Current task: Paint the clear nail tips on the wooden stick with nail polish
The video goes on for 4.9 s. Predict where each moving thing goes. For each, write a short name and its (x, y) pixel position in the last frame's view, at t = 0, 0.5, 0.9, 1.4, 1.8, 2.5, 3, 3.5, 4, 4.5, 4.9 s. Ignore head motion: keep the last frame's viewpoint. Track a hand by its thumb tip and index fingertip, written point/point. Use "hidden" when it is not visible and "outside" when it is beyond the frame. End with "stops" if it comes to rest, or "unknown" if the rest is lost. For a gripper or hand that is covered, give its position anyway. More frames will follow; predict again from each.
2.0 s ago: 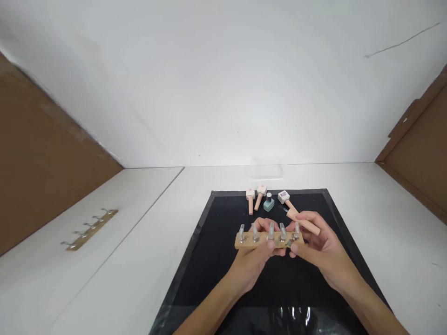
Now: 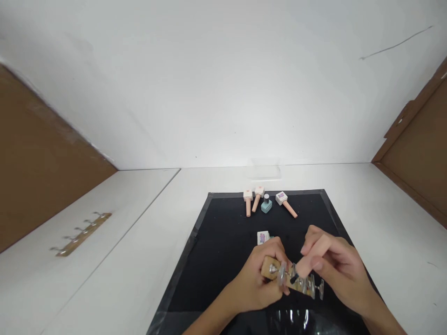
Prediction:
wooden stick with five clear nail tips: (290, 277) (276, 249) (268, 249) (253, 253) (247, 247) (252, 257) (252, 257) (250, 252) (251, 254) (253, 259) (253, 259)
long pink polish brush cap: (314, 256) (310, 218) (299, 228) (299, 233) (318, 223) (305, 243) (307, 246) (305, 246) (311, 241) (313, 243) (319, 247)
left hand: (294, 280)/(284, 280) (266, 241)/(264, 241) (281, 252)/(274, 245) (279, 256)/(272, 250) (277, 251)/(274, 248) (286, 264)/(280, 263) (287, 267)/(278, 263) (284, 263)/(277, 260) (284, 266)/(277, 263) (288, 274)/(279, 268) (288, 275)/(279, 267)
right hand: (307, 251)/(306, 269) (310, 220)/(299, 215) (300, 230)/(289, 227) (291, 237)/(290, 229) (310, 226)/(304, 223) (300, 243)/(299, 245) (295, 247)/(301, 255) (301, 250)/(296, 246) (309, 244)/(303, 242) (310, 246)/(304, 256) (311, 252)/(304, 259)

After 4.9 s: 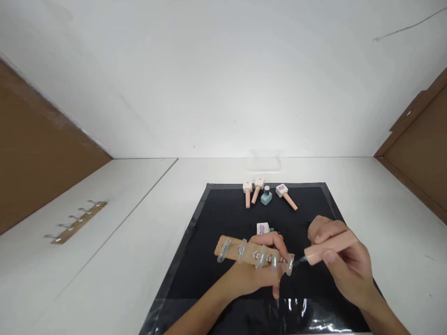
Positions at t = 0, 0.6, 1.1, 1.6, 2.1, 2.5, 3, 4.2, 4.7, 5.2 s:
long pink polish brush cap: (330, 248) (331, 248) (322, 250) (323, 260) (322, 262) (321, 263) (324, 247) (317, 252) (326, 255) (321, 241)
left hand: (293, 274)/(281, 264) (291, 278)/(281, 266) (291, 271)/(280, 262) (290, 275)/(280, 262) (288, 277)/(279, 261) (288, 272)/(279, 261) (289, 276)/(279, 262) (294, 278)/(282, 265) (295, 279)/(284, 268) (295, 284)/(283, 269)
right hand: (322, 252)/(313, 259) (321, 253)/(312, 259) (320, 256)/(312, 257) (306, 262)/(307, 263) (315, 262)/(308, 276) (315, 263)/(303, 288) (314, 256)/(316, 241) (317, 254)/(310, 241) (319, 257)/(312, 240) (317, 247)/(310, 233)

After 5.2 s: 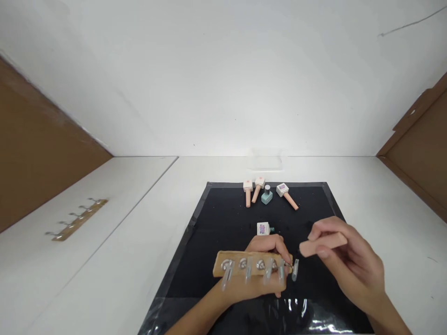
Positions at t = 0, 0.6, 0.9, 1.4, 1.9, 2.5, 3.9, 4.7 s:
wooden stick with five clear nail tips: (254, 264) (253, 264) (254, 260) (255, 255) (255, 253) (257, 251) (257, 256) (276, 276)
long pink polish brush cap: (323, 244) (324, 249) (326, 250) (324, 257) (326, 265) (326, 259) (334, 265) (398, 282)
left hand: (295, 287)/(283, 271) (293, 293)/(285, 272) (293, 288)/(284, 271) (285, 282)/(279, 268) (287, 280)/(280, 266) (290, 282)/(282, 265) (287, 288)/(281, 271) (321, 301)/(305, 271)
right hand: (318, 251)/(312, 236) (323, 255)/(317, 240) (327, 253)/(322, 242) (333, 256)/(329, 251) (331, 262)/(325, 254) (328, 266)/(324, 258) (334, 264)/(330, 260) (382, 279)/(367, 277)

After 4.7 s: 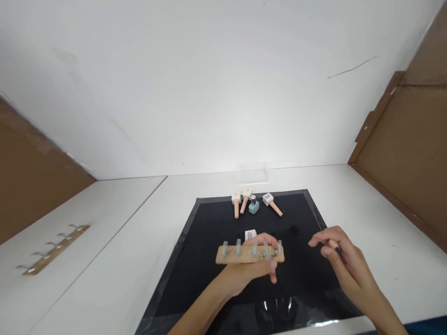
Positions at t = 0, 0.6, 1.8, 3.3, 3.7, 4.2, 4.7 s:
wooden stick with five clear nail tips: (251, 253) (193, 259) (219, 246) stops
long pink polish brush cap: (330, 243) (272, 219) (268, 238) (266, 237) (267, 237) (269, 231) (301, 198)
white square polish bottle with purple label: (251, 235) (251, 235) (251, 235) (252, 238) (252, 238) (256, 234) (292, 189)
left hand: (280, 262)/(274, 249) (224, 242)/(222, 236) (238, 232)/(235, 229) stops
right hand: (322, 243)/(314, 245) (269, 218)/(267, 220) (267, 240)/(262, 237) (259, 239)/(258, 238) (257, 243)/(259, 238) (265, 229)/(264, 233) (290, 197)/(291, 192)

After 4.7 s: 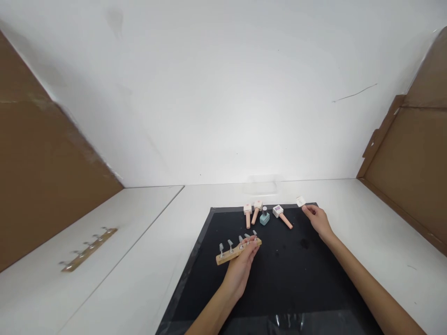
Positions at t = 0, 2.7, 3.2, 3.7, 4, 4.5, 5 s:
wooden stick with five clear nail tips: (91, 249) (91, 249) (75, 255) (233, 256) (291, 269) (297, 267) (297, 266)
white square polish bottle with purple label: (301, 201) (292, 207) stops
left hand: (254, 242)/(252, 237) (118, 266)/(108, 263) (49, 268)/(36, 269) (206, 267)/(205, 261) (275, 280)/(274, 266) (281, 277)/(281, 262) (263, 233)/(263, 220)

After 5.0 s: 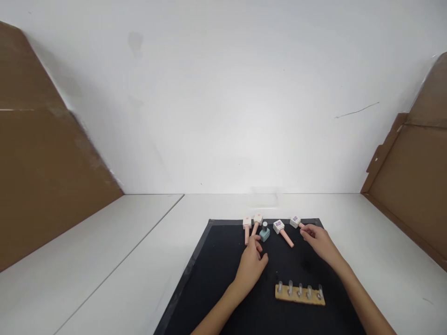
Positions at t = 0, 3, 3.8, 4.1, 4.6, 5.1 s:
long pink polish brush cap: (307, 230) hidden (298, 223) stops
white square polish bottle with purple label: (295, 221) hidden (287, 216) stops
teal glass polish bottle: (265, 234) (265, 233) (271, 238) (282, 253) stops
silver polish brush cap: (265, 226) (265, 225) (273, 229) (291, 245) (294, 245) (301, 237)
left hand: (263, 254)/(263, 238) (268, 234)/(266, 230) (270, 238)/(272, 235) (282, 249)/(286, 246) (286, 244)/(291, 250) (286, 244)/(291, 245)

